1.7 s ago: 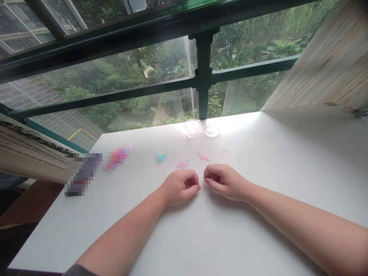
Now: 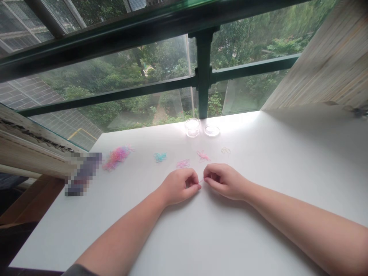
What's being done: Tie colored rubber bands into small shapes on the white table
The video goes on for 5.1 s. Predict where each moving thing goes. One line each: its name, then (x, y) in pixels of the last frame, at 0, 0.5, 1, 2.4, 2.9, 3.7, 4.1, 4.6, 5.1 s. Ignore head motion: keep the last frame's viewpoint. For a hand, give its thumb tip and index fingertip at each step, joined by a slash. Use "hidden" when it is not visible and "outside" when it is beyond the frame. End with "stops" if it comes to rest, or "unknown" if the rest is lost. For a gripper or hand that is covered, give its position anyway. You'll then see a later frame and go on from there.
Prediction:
small pink rubber band: (202, 181) (201, 182) (201, 181) (209, 161) (208, 159) hidden hidden hidden hidden
left hand: (198, 187)/(196, 186) (196, 187)/(195, 186) (196, 186)/(195, 187) (196, 185)/(193, 185) (195, 180)/(190, 181) (116, 170)/(114, 163) (118, 166)/(119, 165) (116, 161)/(118, 158) (123, 158)/(124, 157)
right hand: (210, 181)/(209, 183) (210, 181)/(209, 184) (211, 181)/(209, 183) (213, 161)/(212, 163) (216, 161)/(212, 161) (208, 178)/(210, 182) stops

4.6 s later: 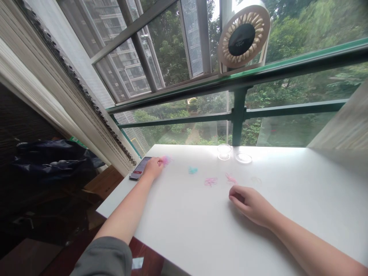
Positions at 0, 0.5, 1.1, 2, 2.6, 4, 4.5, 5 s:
small teal rubber band: hidden hidden (165, 162) (161, 157) (223, 176) (236, 196) (234, 192) (232, 191)
left hand: (162, 164)/(162, 162) (166, 163)/(167, 163) (165, 164)/(165, 165) (160, 158)/(161, 157) (222, 176)/(219, 176) (234, 198)/(237, 195) (230, 191)/(233, 192) (230, 191)/(232, 191)

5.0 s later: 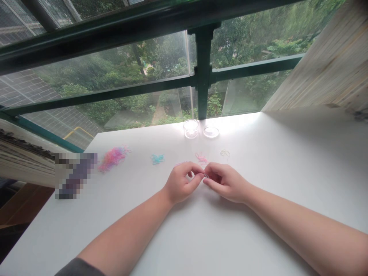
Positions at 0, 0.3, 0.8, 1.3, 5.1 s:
left hand: (202, 176)/(204, 176) (201, 176)/(204, 176) (201, 177)/(204, 177) (201, 176)/(203, 176) (227, 209)/(231, 205)

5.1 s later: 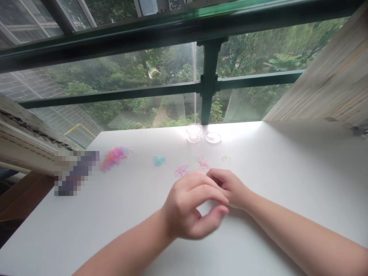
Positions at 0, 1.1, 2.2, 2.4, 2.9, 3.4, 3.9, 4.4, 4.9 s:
small teal rubber band: hidden (202, 179) (159, 158) hidden hidden hidden hidden hidden hidden
small translucent pinkish rubber band: hidden hidden hidden hidden hidden hidden hidden (150, 152) (205, 179)
left hand: (229, 214)/(233, 210) (198, 180)/(201, 180) (156, 159)/(159, 157) (156, 158)/(158, 155) (137, 151)/(143, 147) (123, 154)/(118, 146) (141, 156)/(134, 153) (149, 153)/(149, 151) (201, 181)/(201, 178)

